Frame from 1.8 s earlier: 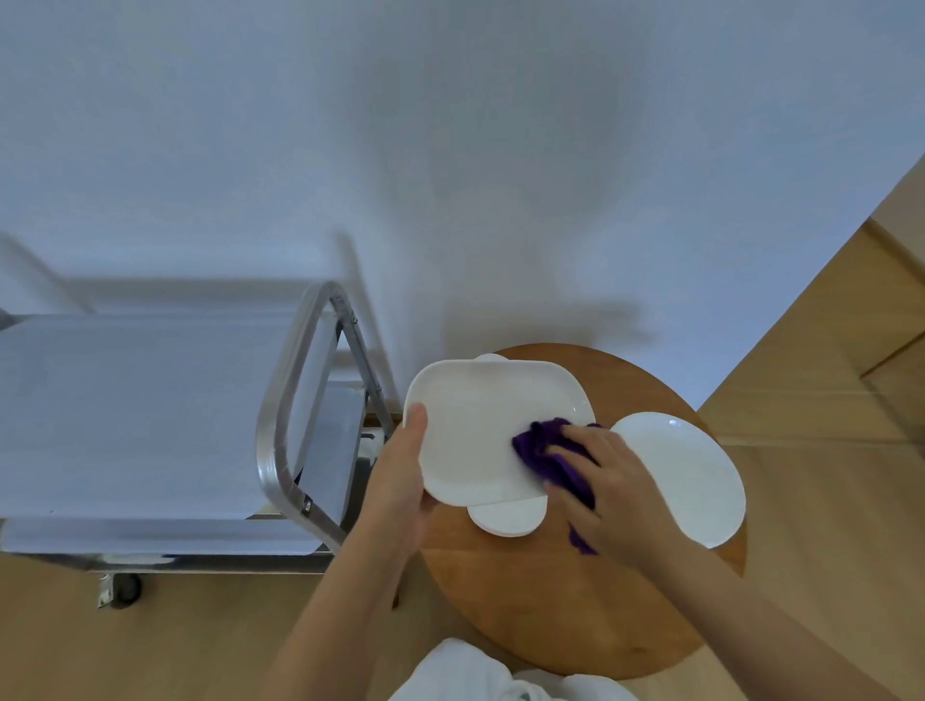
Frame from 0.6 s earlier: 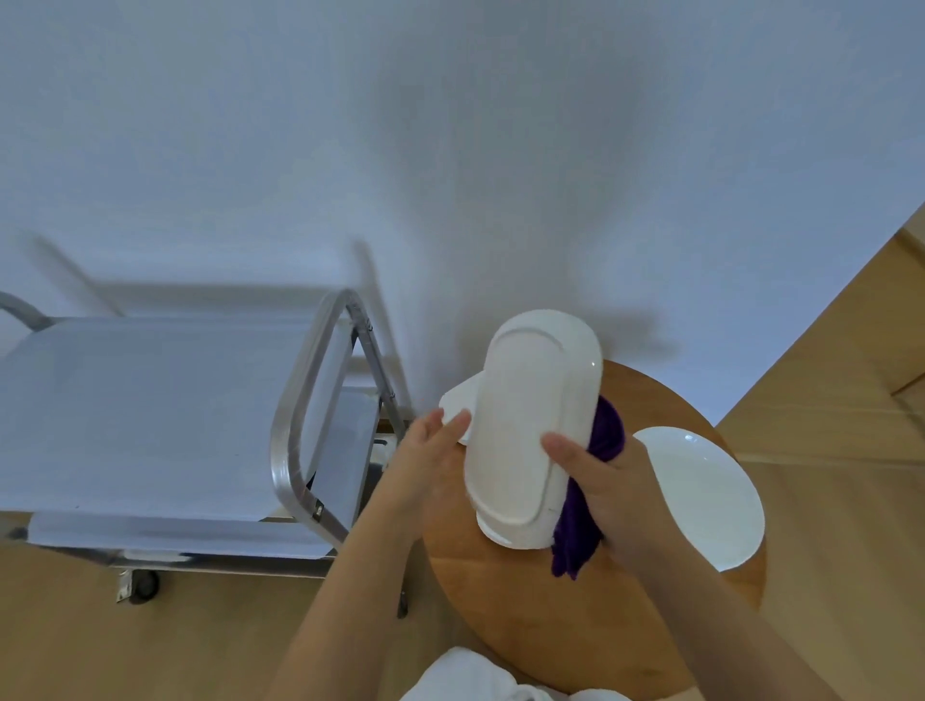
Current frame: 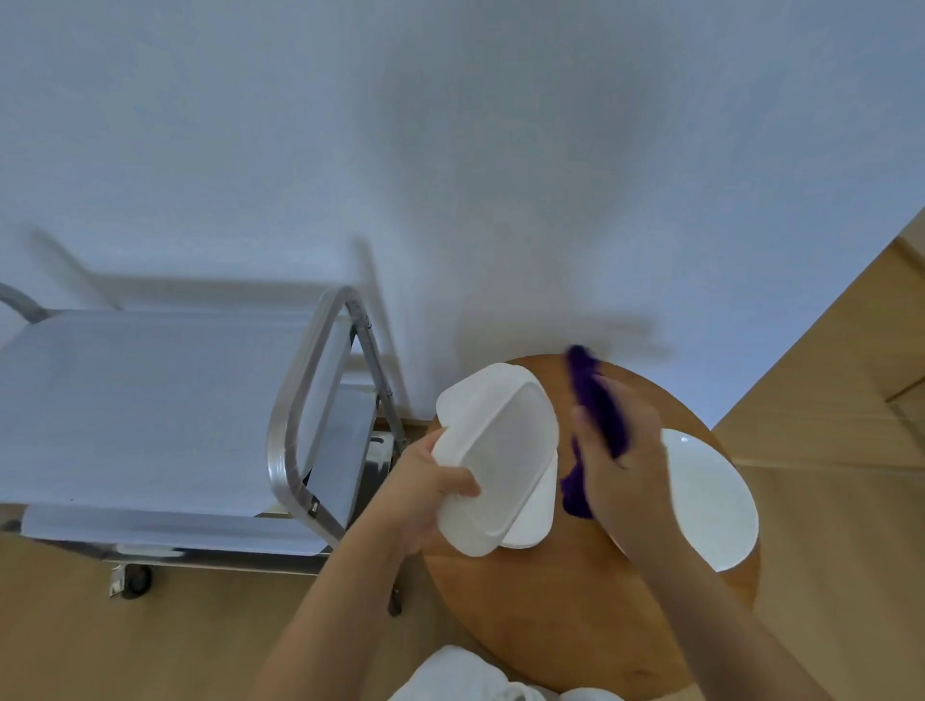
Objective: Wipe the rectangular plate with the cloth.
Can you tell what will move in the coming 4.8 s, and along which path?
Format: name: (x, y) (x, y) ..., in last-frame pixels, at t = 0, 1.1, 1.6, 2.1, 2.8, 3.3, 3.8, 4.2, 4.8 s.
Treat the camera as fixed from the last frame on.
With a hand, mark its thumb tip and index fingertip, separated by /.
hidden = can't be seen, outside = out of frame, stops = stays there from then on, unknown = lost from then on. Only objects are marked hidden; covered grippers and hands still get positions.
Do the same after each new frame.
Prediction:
purple cloth: (593, 419) (558, 444) (505, 456) (534, 436) (556, 435) (522, 475) (580, 487) (551, 471) (547, 446)
white rectangular plate: (496, 460) (511, 391) (512, 391) (502, 398) (521, 436) (507, 398) (477, 429) (471, 445) (496, 452)
left hand: (484, 492)/(491, 429) (507, 453)/(499, 397) (460, 396)/(508, 406) (444, 395)/(475, 396) (478, 415)/(498, 412) (440, 392)/(474, 399) (437, 362)/(487, 396) (429, 410)/(457, 403) (432, 422)/(475, 407)
right hand: (576, 404)/(561, 388) (534, 399)/(553, 360) (489, 441)/(502, 389) (469, 476)/(459, 430) (547, 315)/(534, 307) (546, 380)/(548, 372) (480, 486)/(485, 457) (585, 398)/(586, 391) (454, 478)/(444, 437)

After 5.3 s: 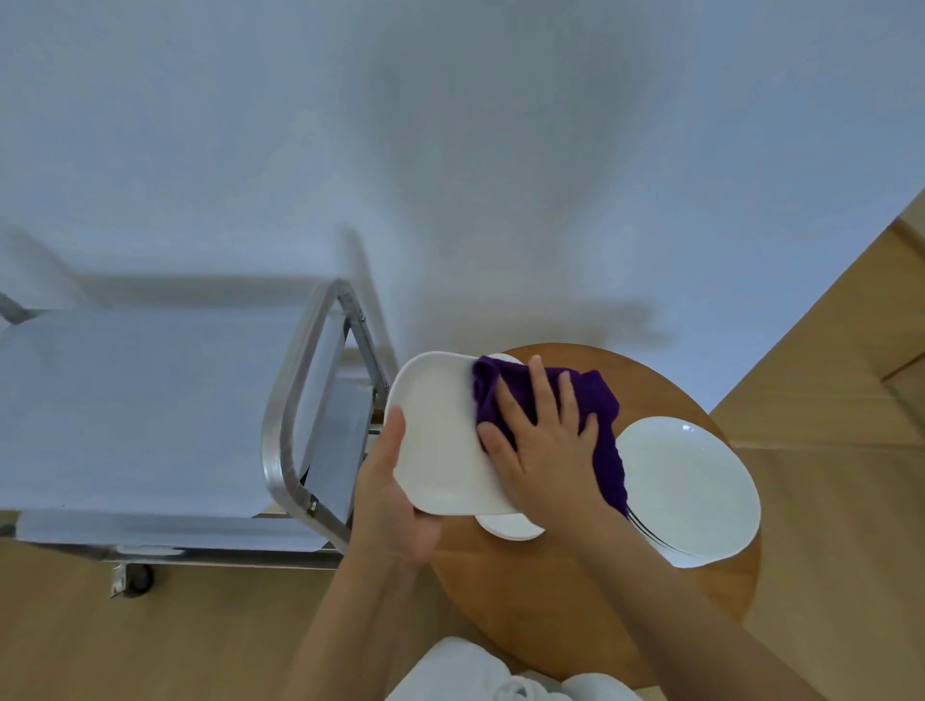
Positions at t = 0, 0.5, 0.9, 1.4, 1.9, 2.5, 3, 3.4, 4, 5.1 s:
purple cloth: (564, 412) (559, 515) (541, 498) (531, 470) (528, 456) (548, 476) (570, 490) (536, 440) (514, 422) (567, 345)
white rectangular plate: (470, 434) (422, 399) (454, 372) (482, 363) (484, 372) stops
white rectangular plate: (509, 526) (509, 526) (509, 526) (509, 526) (509, 526) (509, 526) (523, 399) (549, 350) (630, 310) hidden
left hand: (400, 409)/(451, 392) (354, 392)/(387, 395) (410, 382)/(423, 389) (446, 386)/(429, 391) (456, 412)/(427, 423) (478, 485)/(473, 485) (477, 461)/(478, 465) (483, 431)/(496, 438) (482, 412)/(491, 411) (474, 379)/(505, 404)
right hand: (482, 420)/(490, 371) (546, 468)/(558, 431) (528, 502)/(544, 464) (523, 468)/(539, 435) (518, 456)/(533, 421) (538, 473)/(554, 439) (556, 482)/(573, 448) (530, 476)/(538, 425) (488, 410)/(493, 371) (550, 338)/(603, 287)

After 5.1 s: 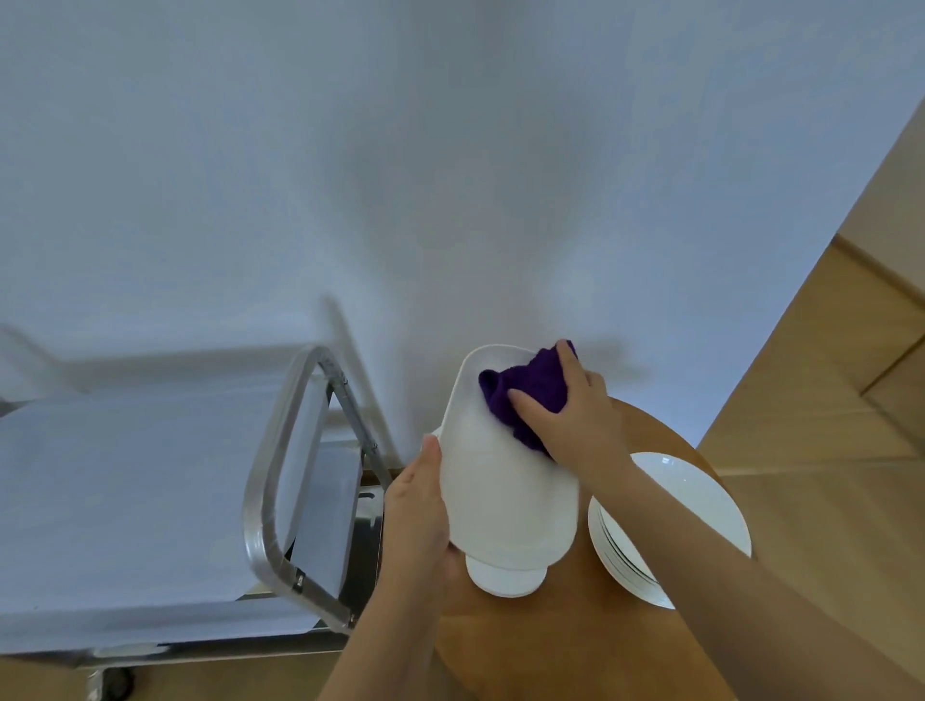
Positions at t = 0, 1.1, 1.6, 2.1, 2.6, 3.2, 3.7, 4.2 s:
purple cloth: (528, 393) (518, 485) (477, 485) (495, 512) (542, 535) (469, 523) (464, 466) (509, 464)
white rectangular plate: (509, 460) (460, 452) (493, 502) (427, 433) (457, 444) (485, 470) (487, 506) (461, 499)
left hand: (442, 435)/(471, 456) (402, 403)/(456, 422) (427, 415)/(473, 444) (363, 374)/(408, 388) (413, 415)/(435, 407) (449, 427)/(484, 449) (433, 445)/(474, 432) (396, 431)/(437, 421)
right hand: (510, 388)/(556, 336) (473, 529)/(450, 456) (438, 540)/(429, 425) (466, 533)/(471, 485) (532, 480)/(517, 463) (424, 533)/(448, 432) (424, 439)/(445, 341) (477, 406)/(480, 420)

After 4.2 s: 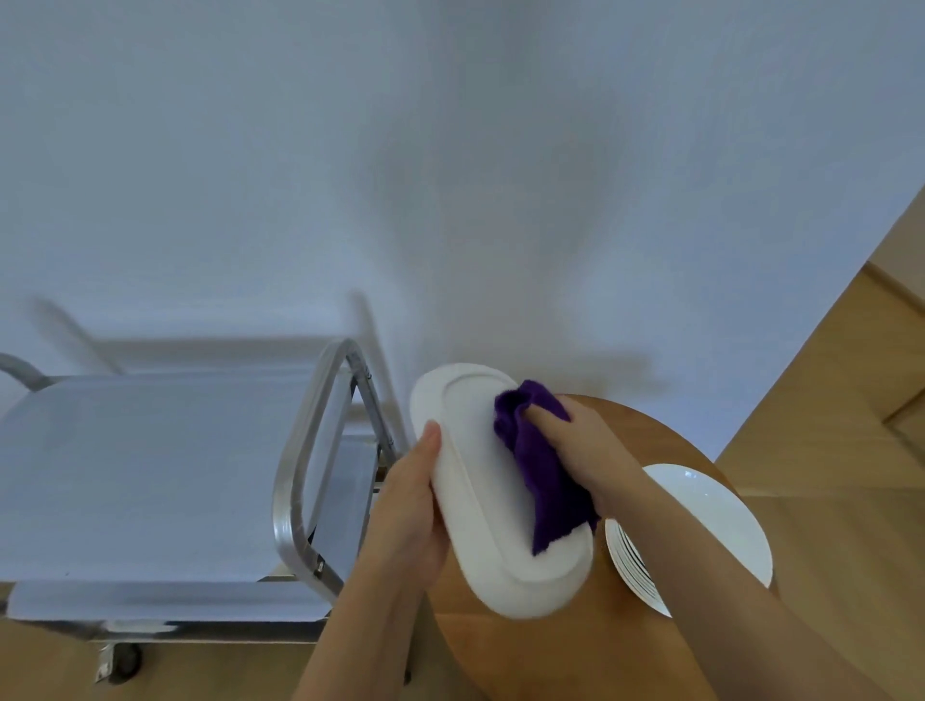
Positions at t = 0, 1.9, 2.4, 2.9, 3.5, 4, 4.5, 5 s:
purple cloth: (543, 463) (577, 423) (571, 537) (546, 550) (534, 540) (545, 549) (558, 566) (554, 542)
white rectangular plate: (500, 491) (551, 460) (447, 466) (480, 440) (485, 445) stops
left hand: (437, 421)/(475, 415) (553, 485)/(563, 455) (444, 463)/(452, 457) (485, 485)/(495, 455) (487, 487)/(495, 459) (497, 542)/(480, 539) (480, 536)/(475, 538) (479, 507)/(484, 511)
right hand: (514, 403)/(516, 417) (581, 335)/(562, 350) (568, 483)/(583, 463) (553, 509)/(571, 499) (538, 508)/(558, 496) (551, 511)/(568, 503) (560, 524)/(576, 517) (539, 550)/(555, 500)

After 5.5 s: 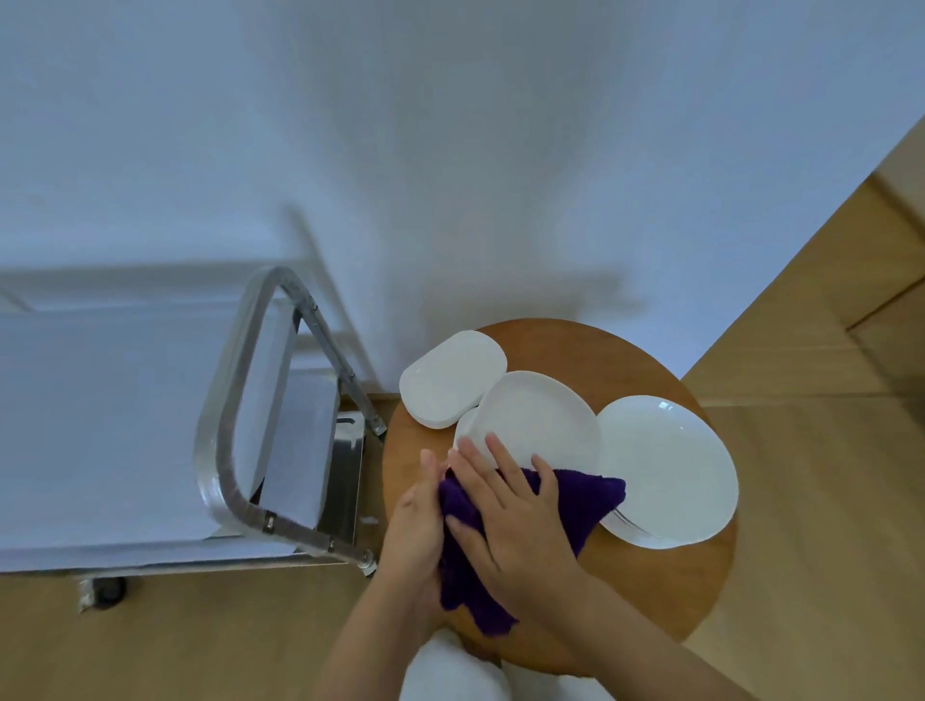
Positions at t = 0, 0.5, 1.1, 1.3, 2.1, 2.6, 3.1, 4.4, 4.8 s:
purple cloth: (520, 528) (519, 402) (508, 443) (510, 446) (498, 497) (512, 388) (581, 348) (638, 304) (519, 347)
white rectangular plate: (528, 455) (506, 513) (458, 395) (473, 383) (465, 394) (508, 448) (460, 388) (504, 315) (521, 287)
left hand: (421, 447)/(459, 469) (425, 449)/(463, 489) (381, 377)/(426, 391) (383, 368)/(429, 376) (415, 326)/(421, 330) (434, 312)/(485, 324) (293, 175)/(378, 229) (394, 224)/(482, 229) (467, 258)/(528, 283)
right hand: (451, 489)/(445, 460) (478, 352)/(523, 287) (485, 386)/(534, 324) (492, 399)/(555, 335) (488, 488)/(490, 424) (471, 319)/(482, 243) (554, 212)/(517, 230) (611, 192)/(603, 220) (508, 294)/(532, 219)

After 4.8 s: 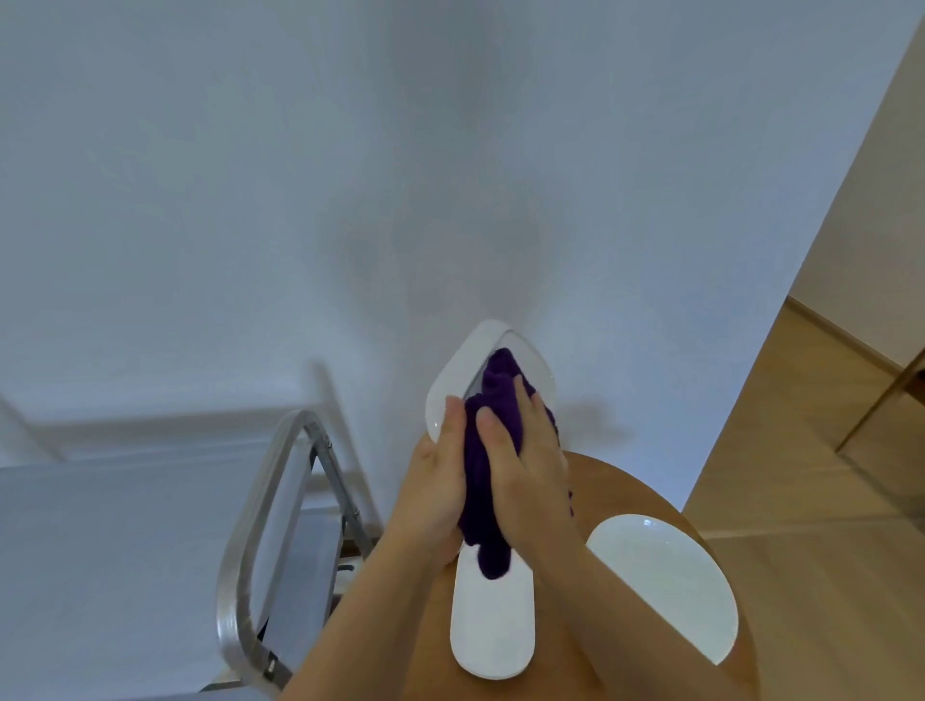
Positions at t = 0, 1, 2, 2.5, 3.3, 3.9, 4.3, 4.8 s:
purple cloth: (494, 448) (492, 440) (523, 445) (429, 463) (518, 535) (530, 621) (521, 612) (514, 605)
white rectangular plate: (488, 405) (465, 448) (454, 504) (439, 487) (408, 536) (446, 501) (453, 502) (455, 503)
left hand: (456, 390)/(499, 406) (407, 446)/(434, 509) (420, 535)/(457, 476) (408, 478)/(433, 447) (352, 517)/(366, 514) (404, 490)/(412, 509) (411, 500)/(399, 511) (465, 606)/(446, 615)
right hand: (482, 411)/(498, 365) (459, 438)/(500, 363) (507, 400)/(525, 382) (403, 482)/(401, 425) (525, 517)/(516, 520) (541, 627)/(528, 608) (529, 610)/(521, 592) (520, 592)/(514, 584)

